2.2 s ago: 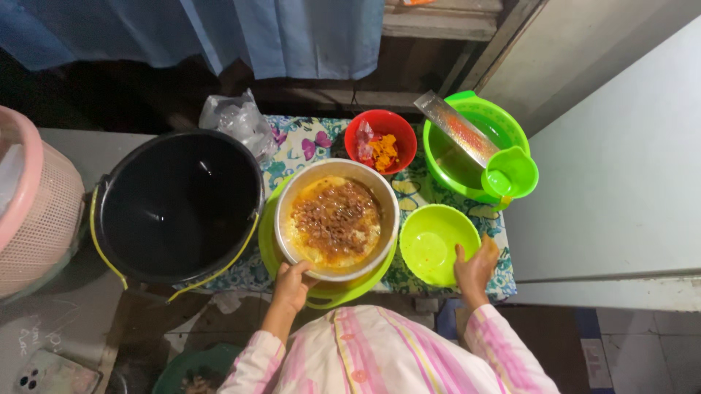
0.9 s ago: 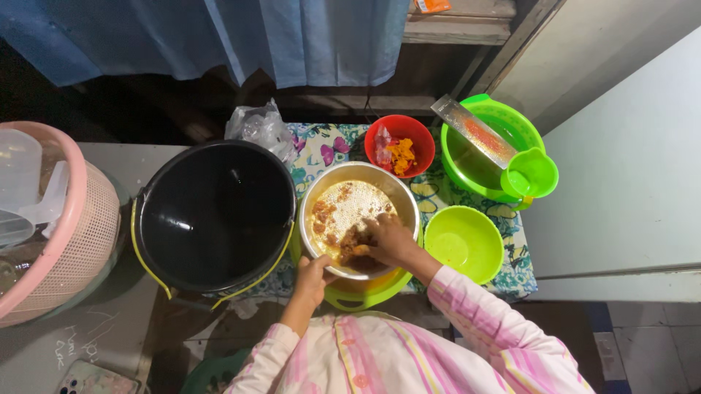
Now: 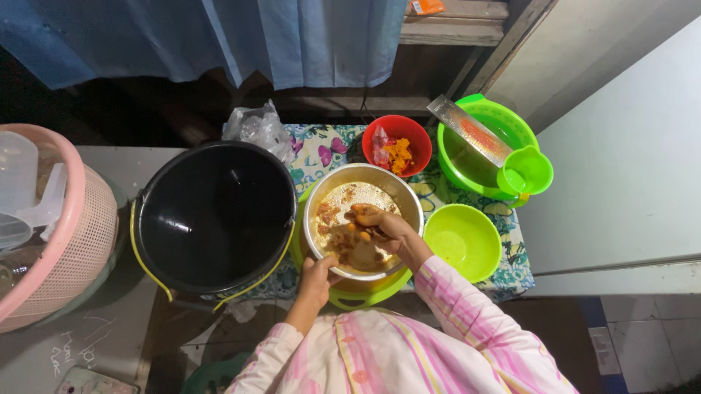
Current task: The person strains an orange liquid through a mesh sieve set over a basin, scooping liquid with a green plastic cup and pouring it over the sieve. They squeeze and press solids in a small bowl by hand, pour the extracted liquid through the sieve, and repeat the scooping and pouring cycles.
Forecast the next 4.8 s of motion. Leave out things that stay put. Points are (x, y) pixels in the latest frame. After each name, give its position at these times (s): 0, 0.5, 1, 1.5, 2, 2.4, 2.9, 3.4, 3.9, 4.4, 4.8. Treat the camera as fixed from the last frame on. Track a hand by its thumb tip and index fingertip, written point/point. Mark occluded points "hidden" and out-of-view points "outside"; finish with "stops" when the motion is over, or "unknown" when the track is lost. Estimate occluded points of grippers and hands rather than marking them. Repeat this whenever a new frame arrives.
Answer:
brown pulp clump: (360, 224) (357, 213) (357, 214) (375, 211) (451, 251) stops
left hand: (335, 258)/(328, 254) (336, 262)/(329, 257) (336, 263)/(330, 258) (334, 265)/(329, 257) (325, 265)/(319, 257) (328, 264)/(321, 256) (332, 259)/(325, 254) (330, 256)/(324, 251) (328, 255)/(320, 249) (335, 251)/(325, 243) (335, 242)/(330, 240)
right hand: (362, 209)/(352, 210) (346, 202)/(357, 220) (350, 217)/(358, 220) (371, 201)/(368, 212) (452, 231)/(456, 223) (406, 205)/(403, 194) (362, 191)/(365, 182) (362, 250)/(361, 248) (370, 235)/(374, 231) (354, 255)/(361, 250) (349, 230)/(350, 254)

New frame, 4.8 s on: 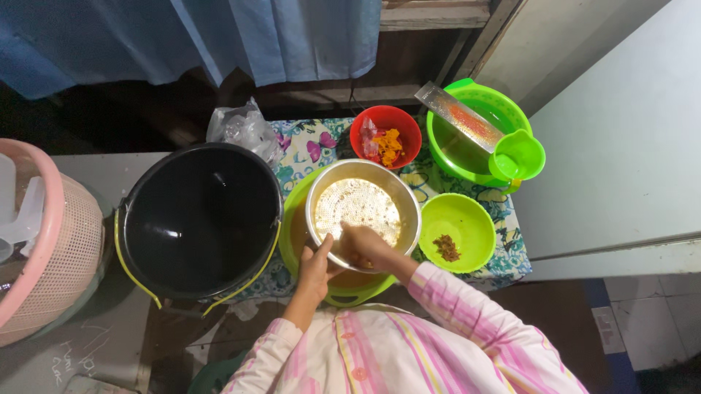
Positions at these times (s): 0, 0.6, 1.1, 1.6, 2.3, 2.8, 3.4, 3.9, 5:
round metal sieve: (363, 216) (360, 219) (356, 221) (354, 222) (351, 220) (358, 224) (375, 144) (383, 138) (383, 138)
green plastic measuring cup: (518, 156) (518, 156) (518, 156) (518, 156) (518, 156) (518, 156) (518, 156) (509, 155) (245, 194)
left hand: (329, 238)/(325, 236) (326, 244)/(325, 241) (324, 248)/(322, 247) (323, 256)/(317, 250) (318, 258)/(310, 253) (327, 257)/(320, 253) (356, 158)/(345, 159) (347, 198)/(338, 187) (207, 242)/(182, 229)
right hand: (343, 225)/(346, 249) (342, 197)/(351, 219) (331, 202)/(341, 221) (379, 214)/(383, 211) (437, 236)/(437, 234) (431, 241)/(436, 233) (441, 233)/(439, 230) (500, 171)/(512, 176) (262, 210)/(262, 206)

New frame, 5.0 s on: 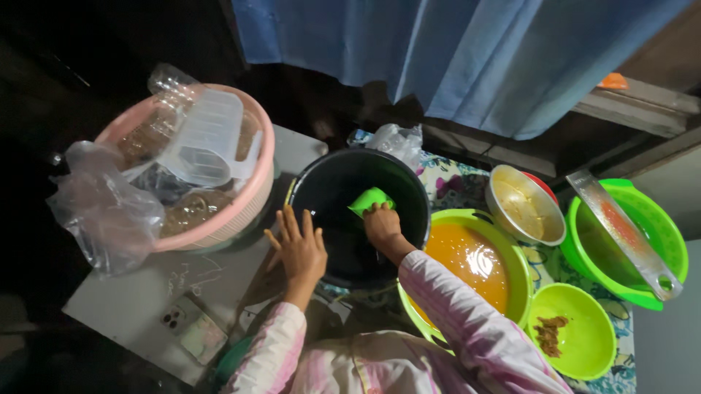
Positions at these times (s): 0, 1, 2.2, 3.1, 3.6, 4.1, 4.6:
green plastic measuring cup: (371, 202) (355, 209) (574, 339) (566, 331) (567, 330) (586, 326) (561, 301)
left hand: (319, 229)/(305, 209) (326, 234)/(306, 213) (392, 236)/(384, 215) (389, 236)/(381, 215) (389, 235)/(381, 216) (390, 235)/(381, 215) (382, 232)/(374, 215)
right hand: (367, 220)/(367, 216) (384, 207)/(384, 213) (595, 341)/(584, 353) (585, 331)/(572, 347) (562, 334)/(565, 344) (546, 342)/(559, 344) (567, 316)/(570, 322)

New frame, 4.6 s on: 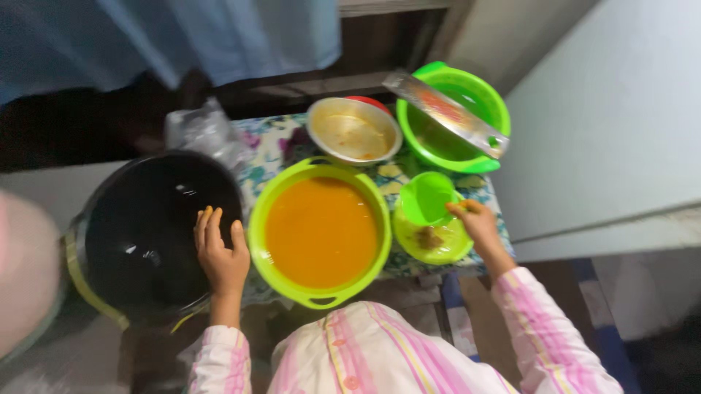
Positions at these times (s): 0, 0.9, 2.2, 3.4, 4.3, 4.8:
green plastic measuring cup: (427, 199) (203, 206) (297, 200) (444, 219) (440, 200) (219, 189)
left hand: (235, 225)/(219, 211) (188, 246)/(176, 237) (273, 235)/(256, 214) (254, 226)/(227, 210) (261, 223)/(234, 207) (234, 247)/(208, 238)
right hand: (447, 206)/(453, 210) (233, 216)/(238, 210) (362, 196)/(359, 197) (451, 216)/(458, 224) (435, 223)/(442, 221) (280, 177)/(279, 182)

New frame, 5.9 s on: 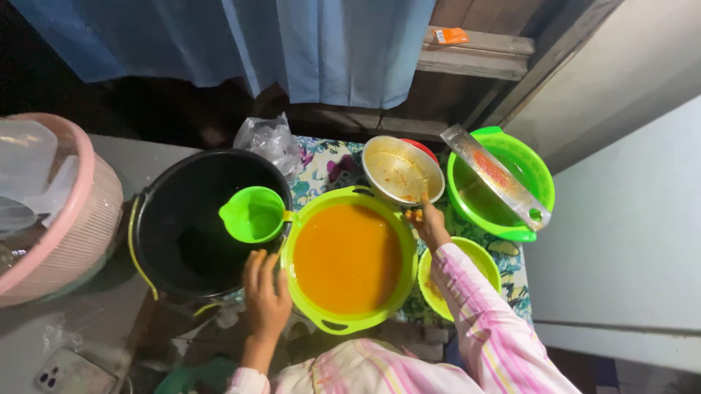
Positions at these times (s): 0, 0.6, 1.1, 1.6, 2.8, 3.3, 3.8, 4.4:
round metal sieve: (403, 171) (368, 217) (336, 257) (331, 265) (334, 257) (336, 257) stops
left hand: (282, 270)/(271, 256) (329, 266)/(316, 260) (308, 305)/(298, 291) (303, 314)/(298, 305) (303, 307)/(294, 291) (308, 306)/(297, 290) stops
right hand: (422, 188)/(413, 197) (405, 248)/(409, 235) (425, 307)/(415, 290) (424, 295)/(426, 275) (425, 278)/(431, 273) (424, 273)/(431, 277) (429, 272)/(427, 271) (437, 267)/(435, 271)

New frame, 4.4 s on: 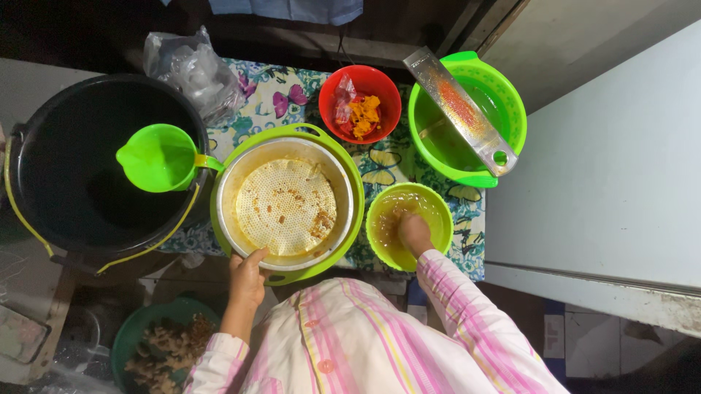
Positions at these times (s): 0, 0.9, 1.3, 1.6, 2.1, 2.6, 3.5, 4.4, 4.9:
right hand: (401, 210)/(400, 214) (381, 240)/(385, 222) (385, 238)/(383, 234) (387, 229)/(392, 231) (395, 219)/(393, 215) (389, 220)/(393, 216) (398, 216)/(395, 216) (392, 218)/(387, 203) (376, 233)/(382, 220)

